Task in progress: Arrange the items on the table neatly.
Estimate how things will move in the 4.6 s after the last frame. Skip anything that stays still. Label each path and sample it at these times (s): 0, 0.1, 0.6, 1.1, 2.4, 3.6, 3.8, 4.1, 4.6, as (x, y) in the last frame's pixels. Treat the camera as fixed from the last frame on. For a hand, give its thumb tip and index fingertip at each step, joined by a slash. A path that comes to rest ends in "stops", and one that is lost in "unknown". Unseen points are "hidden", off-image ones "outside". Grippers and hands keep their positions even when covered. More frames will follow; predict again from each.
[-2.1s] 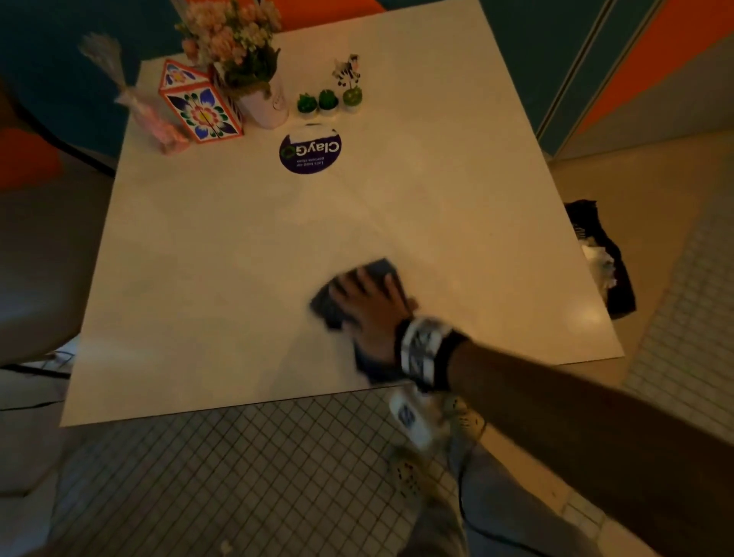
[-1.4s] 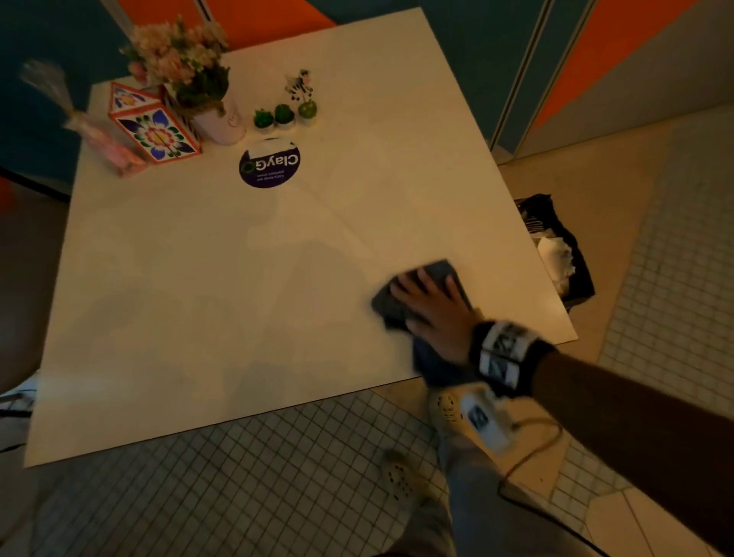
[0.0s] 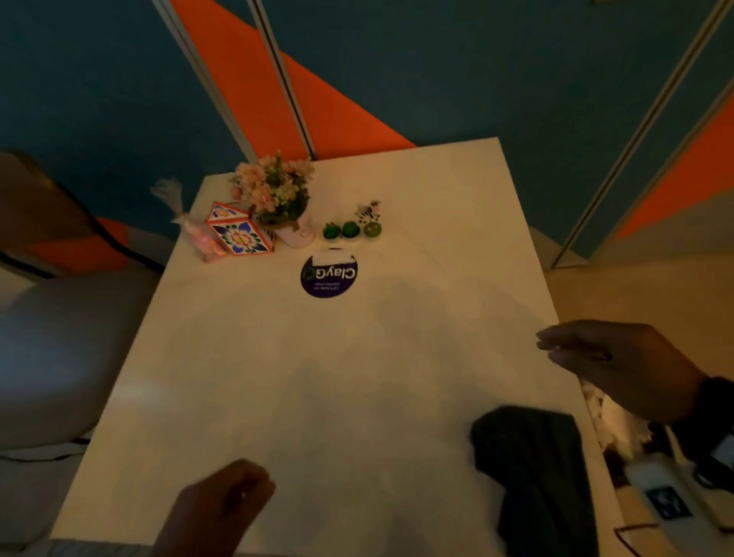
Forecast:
spiky green succulent candle: (331, 232) (331, 232) (331, 232) (331, 232) (331, 232) (331, 232) (331, 232) (338, 232) (353, 249)
round green cactus candle: (351, 231) (351, 231) (351, 231) (351, 231) (396, 275) (406, 281) stops
zebra figurine on green base: (370, 221) (370, 221) (370, 221) (370, 221) (423, 249) (425, 252) (419, 245) stops

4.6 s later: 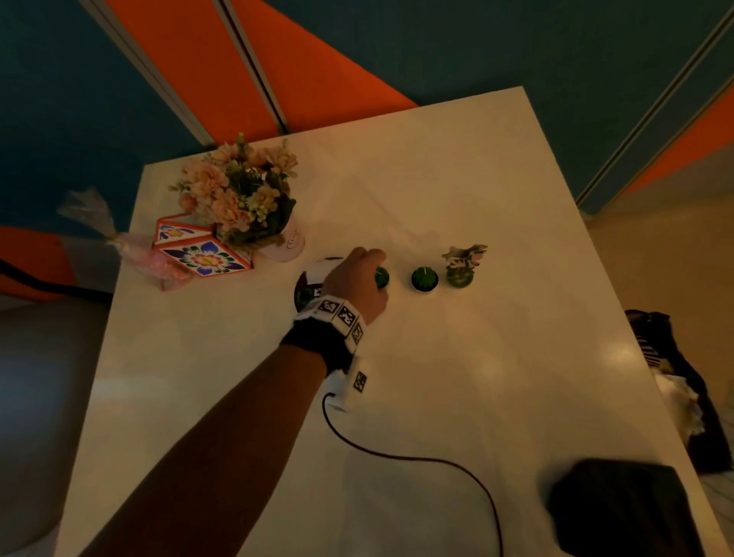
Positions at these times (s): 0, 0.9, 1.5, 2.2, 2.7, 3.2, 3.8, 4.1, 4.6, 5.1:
pot of pink flowers: (243, 198) (243, 198) (252, 197) (290, 217) (304, 236) (308, 247) (309, 253) (312, 251) (308, 232) (308, 232)
spiky green succulent candle: (350, 252) (381, 286) stops

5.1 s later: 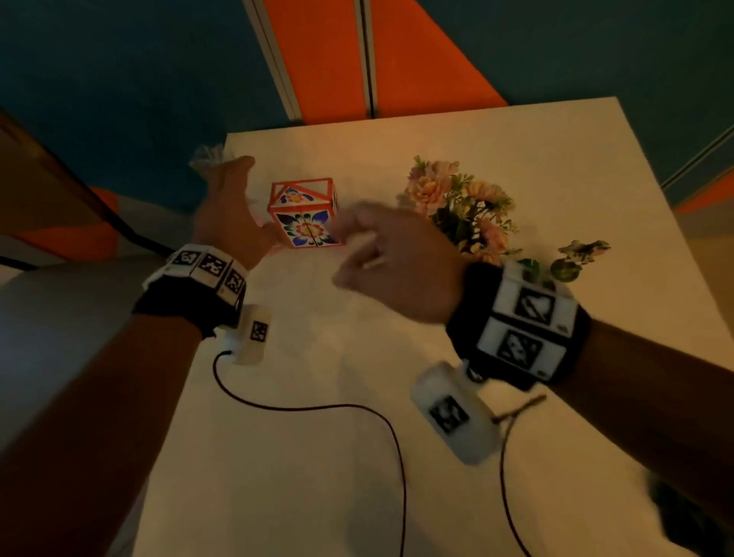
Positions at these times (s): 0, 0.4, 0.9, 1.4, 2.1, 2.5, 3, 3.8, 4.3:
painted house-shaped box: (305, 214) (308, 215) (311, 235) (330, 266) (329, 271) (324, 271) (309, 265) (309, 265) (324, 272)
pink cellophane-wrapped figure: (213, 163) (213, 163) (213, 163) (213, 163) (213, 163) (213, 163) (213, 163) (224, 258) (235, 264)
left hand: (282, 230)/(249, 160) (295, 224)/(279, 164) (299, 244)/(293, 200) (314, 276)/(316, 232) (316, 283)/(316, 236) (316, 290)/(314, 233) (242, 240)/(214, 231) (287, 270)/(271, 255) (291, 274)/(277, 255)
right hand: (331, 279)/(325, 233) (311, 214)/(308, 155) (320, 229)/(321, 212) (341, 262)/(348, 246) (349, 268)/(354, 251) (349, 270)/(352, 250) (299, 319)/(289, 280) (313, 292)/(289, 242) (324, 261)/(303, 205)

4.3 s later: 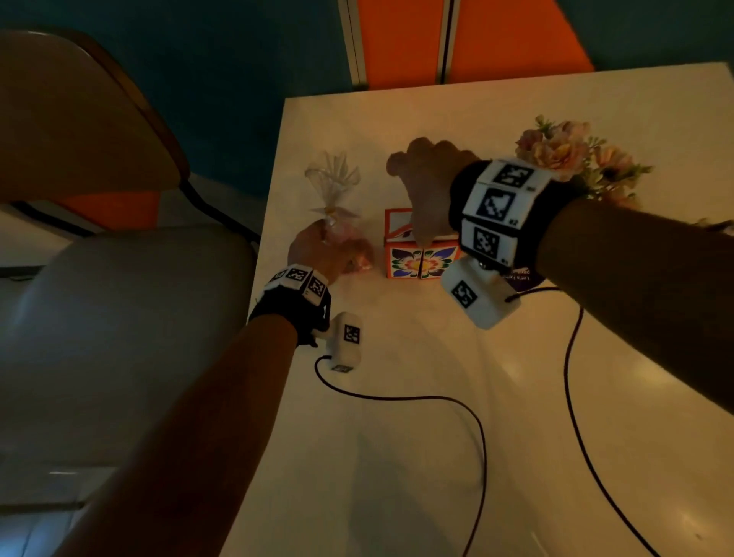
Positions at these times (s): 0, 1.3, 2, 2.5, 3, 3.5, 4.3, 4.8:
pot of pink flowers: (576, 167) (576, 167) (576, 167) (579, 201) (578, 202) (548, 202) (541, 204) (541, 204)
painted house-shaped box: (419, 245) (422, 240) (431, 238) (433, 240) (440, 235) (439, 235) (429, 235) (429, 235)
pink cellophane-wrapped figure: (343, 230) (344, 230) (380, 203) stops
spiky green succulent candle: (581, 253) (581, 253) (581, 253) hidden hidden hidden (619, 254) (594, 245)
round green cactus candle: (629, 253) (629, 253) (629, 253) (629, 253) (629, 253) (629, 253) (622, 254) (611, 253)
left hand: (371, 247)/(356, 226) (362, 252)/(345, 238) (369, 253)/(352, 257) (434, 256)/(440, 191) (445, 248)/(450, 201) (442, 246)/(447, 199) (601, 298)/(615, 254) (585, 260)/(585, 239)
right hand: (422, 233)/(395, 171) (425, 235)/(394, 200) (516, 398)/(523, 389) (541, 263)/(565, 210) (538, 250)/(564, 211) (539, 257)/(557, 230) (645, 283)/(621, 237) (632, 264)/(617, 246)

